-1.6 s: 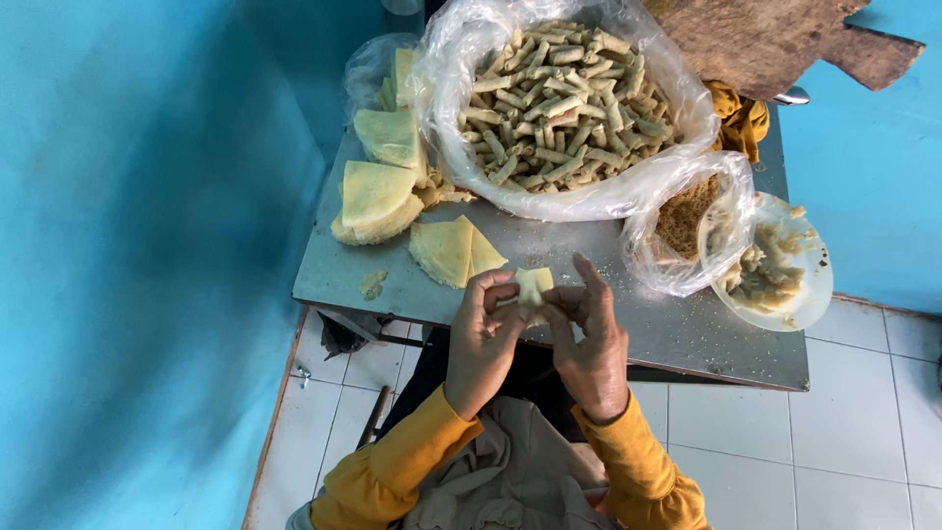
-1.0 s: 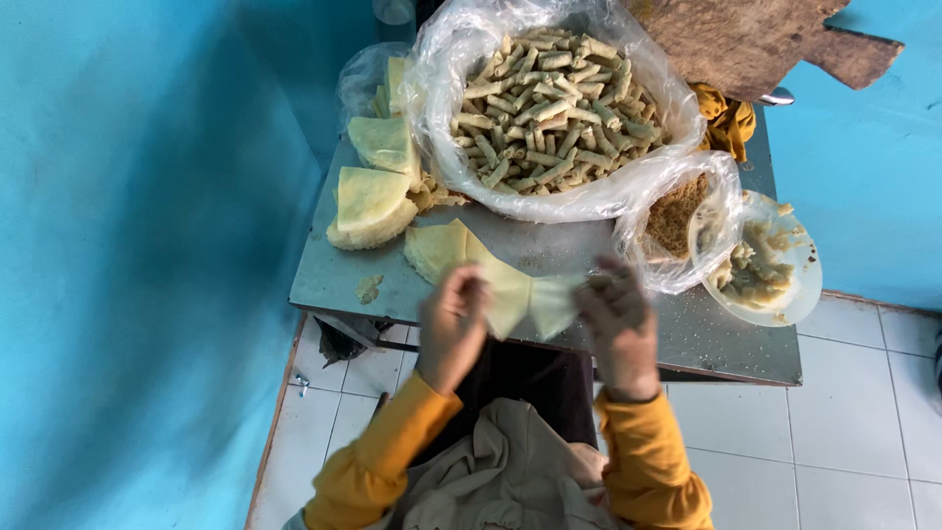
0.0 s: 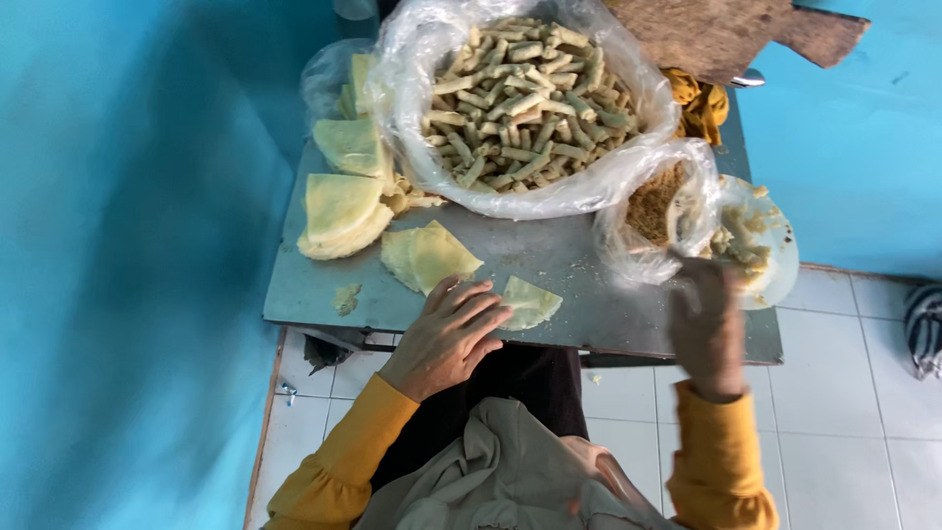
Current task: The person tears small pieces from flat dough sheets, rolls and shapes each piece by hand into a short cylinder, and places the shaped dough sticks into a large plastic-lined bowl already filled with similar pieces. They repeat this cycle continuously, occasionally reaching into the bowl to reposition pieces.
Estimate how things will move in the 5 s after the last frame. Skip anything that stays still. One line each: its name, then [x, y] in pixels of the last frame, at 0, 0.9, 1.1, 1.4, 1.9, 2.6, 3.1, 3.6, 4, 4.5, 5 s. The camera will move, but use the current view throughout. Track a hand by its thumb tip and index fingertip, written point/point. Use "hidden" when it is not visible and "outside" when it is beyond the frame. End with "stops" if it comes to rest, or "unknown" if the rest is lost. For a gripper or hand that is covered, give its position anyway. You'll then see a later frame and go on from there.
left hand: [499, 346]/[507, 311] [503, 348]/[508, 319] [503, 347]/[507, 316] [502, 347]/[508, 323] [499, 345]/[501, 329] [507, 320]/[501, 316] [498, 325]/[501, 314] [505, 319]/[506, 315] [518, 329]/[520, 311] [513, 327]/[520, 318] [509, 325]/[517, 313]
right hand: [668, 296]/[670, 262] [708, 306]/[711, 284] [699, 306]/[713, 295] [637, 306]/[632, 288] [552, 300]/[530, 268] [640, 205]/[650, 187] [637, 212]/[655, 192] [553, 310]/[544, 282] [558, 305]/[556, 258] [559, 305]/[546, 254] [540, 330]/[527, 280]

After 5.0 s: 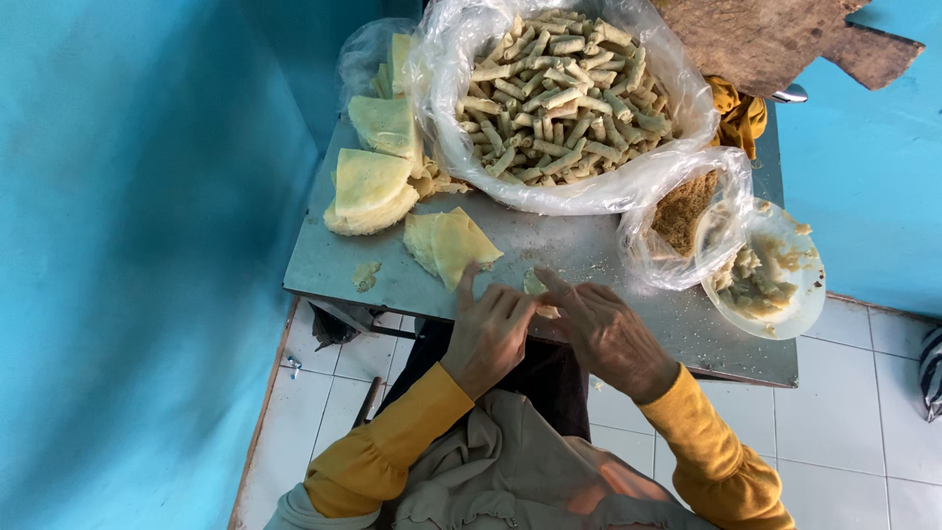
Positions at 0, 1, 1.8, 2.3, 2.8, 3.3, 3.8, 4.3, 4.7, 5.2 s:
thin triangular dough sheet: [540, 297] [534, 280] [541, 271] [532, 257] hidden hidden hidden hidden hidden hidden
thin triangular dough sheet: [464, 244] [464, 244] [464, 244] [464, 244] [472, 230] [497, 256] [540, 316] [541, 294] [544, 292] [549, 293]
left hand: [524, 314]/[534, 303] [529, 283]/[528, 276] [527, 300]/[532, 277] [532, 280]/[529, 233] [471, 234]/[465, 214] [488, 256]/[487, 249] [530, 311]/[534, 310] [524, 323]/[524, 288] [524, 326]/[529, 294] [530, 325]/[535, 292]
right hand: [555, 321]/[548, 268] [547, 275]/[548, 213] [555, 284]/[548, 231] [556, 282]/[549, 230] [616, 179]/[608, 107] [504, 267]/[548, 201] [553, 294]/[582, 213] [623, 306]/[648, 257] [778, 325]/[783, 278] [791, 363]/[833, 298]

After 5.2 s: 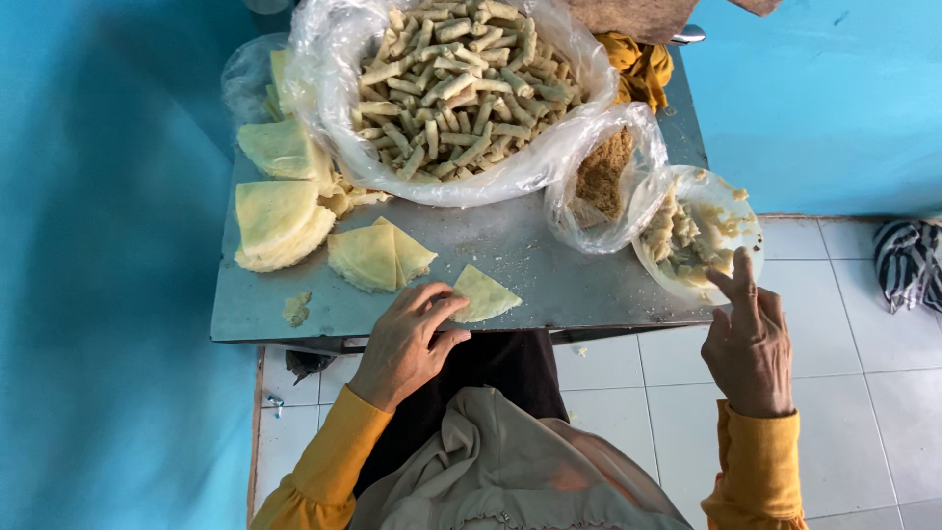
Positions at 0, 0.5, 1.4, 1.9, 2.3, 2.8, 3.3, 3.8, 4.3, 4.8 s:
thin triangular dough sheet: [483, 296] [484, 299] [482, 295] [475, 300] [467, 297] [466, 299] [463, 305] [475, 300] stops
left hand: [466, 335]/[464, 301] [469, 338]/[465, 303] [466, 334]/[461, 301] [460, 336]/[456, 312] [452, 335]/[446, 311] [448, 337]/[444, 313] [452, 338]/[449, 311] [448, 316]/[433, 312] [450, 315]/[439, 298] [441, 321]/[430, 297]
right hand: [721, 315]/[743, 248] [681, 304]/[693, 250] [661, 307]/[658, 261] [559, 305]/[517, 268] [505, 287]/[475, 256] [489, 305]/[456, 265] [490, 296]/[456, 260] [544, 302]/[510, 281] [606, 159]/[622, 122] [592, 136]/[624, 97]

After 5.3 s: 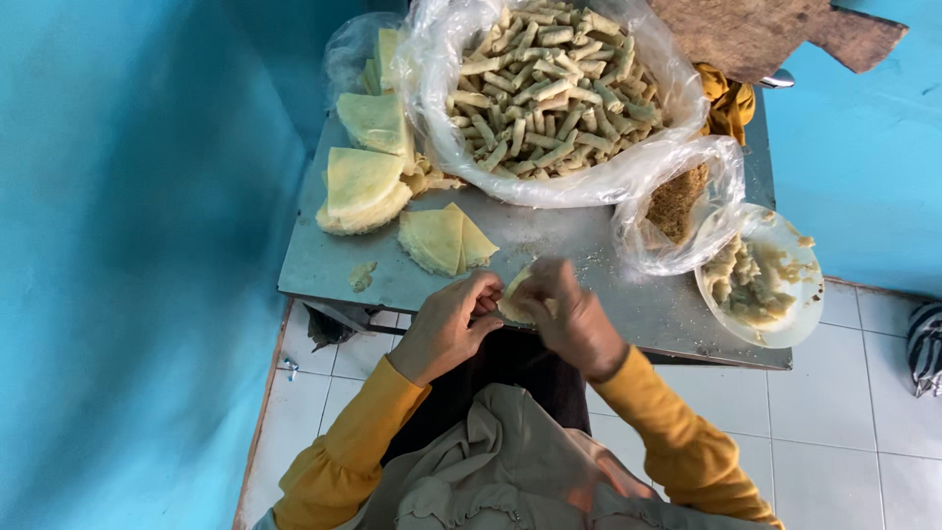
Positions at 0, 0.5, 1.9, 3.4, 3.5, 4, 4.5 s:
thin triangular dough sheet: [517, 299] [531, 302] [529, 282] [526, 264] [524, 263] hidden hidden
left hand: [500, 322]/[497, 292] [499, 328]/[511, 305] [509, 312]/[518, 295] [535, 279]/[522, 225] [503, 255]/[487, 207] [397, 230]/[407, 209] [393, 235]/[400, 215]
right hand: [527, 302]/[538, 276] [562, 310]/[570, 275] [541, 304]/[553, 270] [557, 286]/[536, 248] [542, 274]/[537, 228] [506, 229]/[489, 180] [445, 229]/[453, 181]

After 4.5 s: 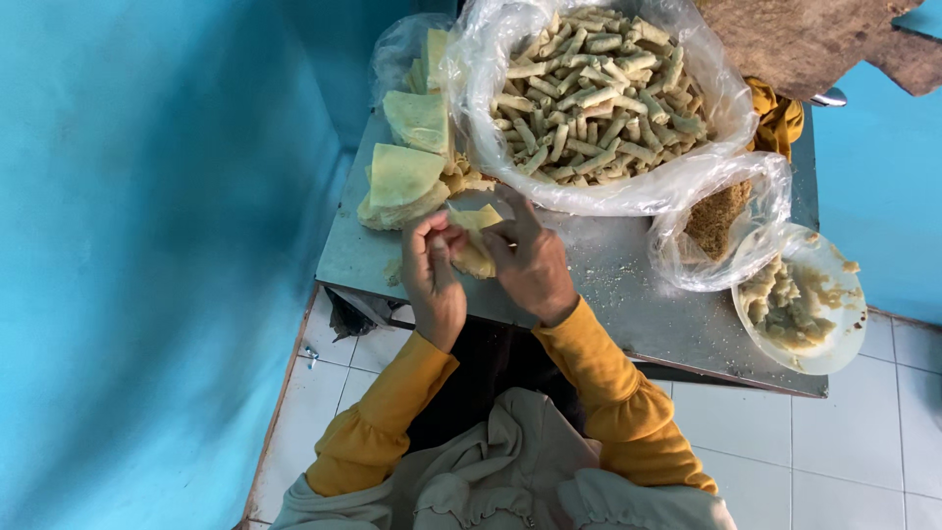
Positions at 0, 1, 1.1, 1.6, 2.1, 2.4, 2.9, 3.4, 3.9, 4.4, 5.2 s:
thin triangular dough sheet: [474, 222] [576, 297] [593, 314] [577, 307] [572, 316] [571, 313] [583, 316] [585, 314] [561, 315] [578, 317] [572, 311]
thin triangular dough sheet: hidden hidden [536, 304] [456, 237] [453, 246] stops
left hand: [437, 237]/[445, 218] [551, 312]/[554, 309] [522, 293]/[526, 293] [496, 281]/[495, 251] [543, 345]/[542, 328] [544, 342]/[543, 325] [551, 328]/[544, 318] [550, 332]/[553, 304] [543, 335]/[547, 312] [550, 338]/[552, 319] [559, 334]/[561, 323]
right hand: [489, 235]/[501, 187] [596, 315]/[620, 283] [624, 308]/[642, 286] [583, 333]/[587, 315] [583, 341]/[571, 289] [605, 307]/[584, 266] [746, 292]/[715, 269] [715, 238]/[730, 203] [565, 318]/[568, 305] [610, 327]/[616, 286] [597, 326]/[626, 296]

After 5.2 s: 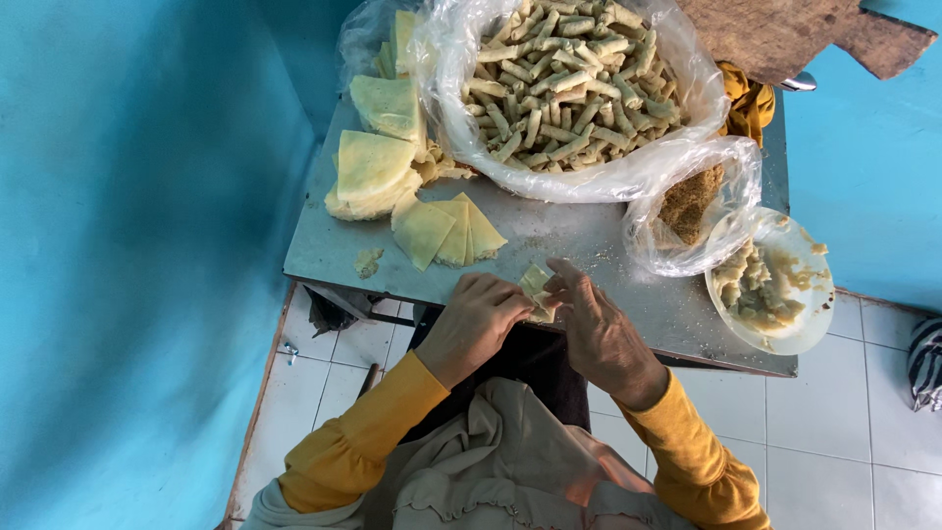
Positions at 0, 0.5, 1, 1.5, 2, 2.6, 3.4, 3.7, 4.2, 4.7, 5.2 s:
thin triangular dough sheet: [537, 291] [542, 301] [541, 282] [544, 286] [539, 283] [530, 265] hidden hidden hidden hidden hidden
thin triangular dough sheet: [421, 231] [421, 231] [421, 231] [421, 231] [421, 231] [421, 224] [423, 224] [490, 264] [512, 277] [545, 278] [554, 296]
left hand: [526, 315]/[528, 304] [521, 302]/[532, 282] [527, 300]/[533, 286] [526, 310]/[534, 291] [525, 319]/[530, 288] [441, 255]/[433, 241] [427, 252]/[418, 248] [509, 288]/[507, 281] [491, 290]/[489, 280] [541, 297]/[526, 282] [532, 304]/[525, 300]
right hand: [563, 306]/[585, 273] [546, 291]/[543, 236] [558, 287]/[547, 242] [566, 303]/[570, 258] [574, 314]/[560, 270] [538, 266]/[544, 205] [546, 289]/[558, 233] [555, 293]/[584, 236] [529, 299]/[534, 256] [564, 289]/[579, 246] [579, 301]/[598, 265]

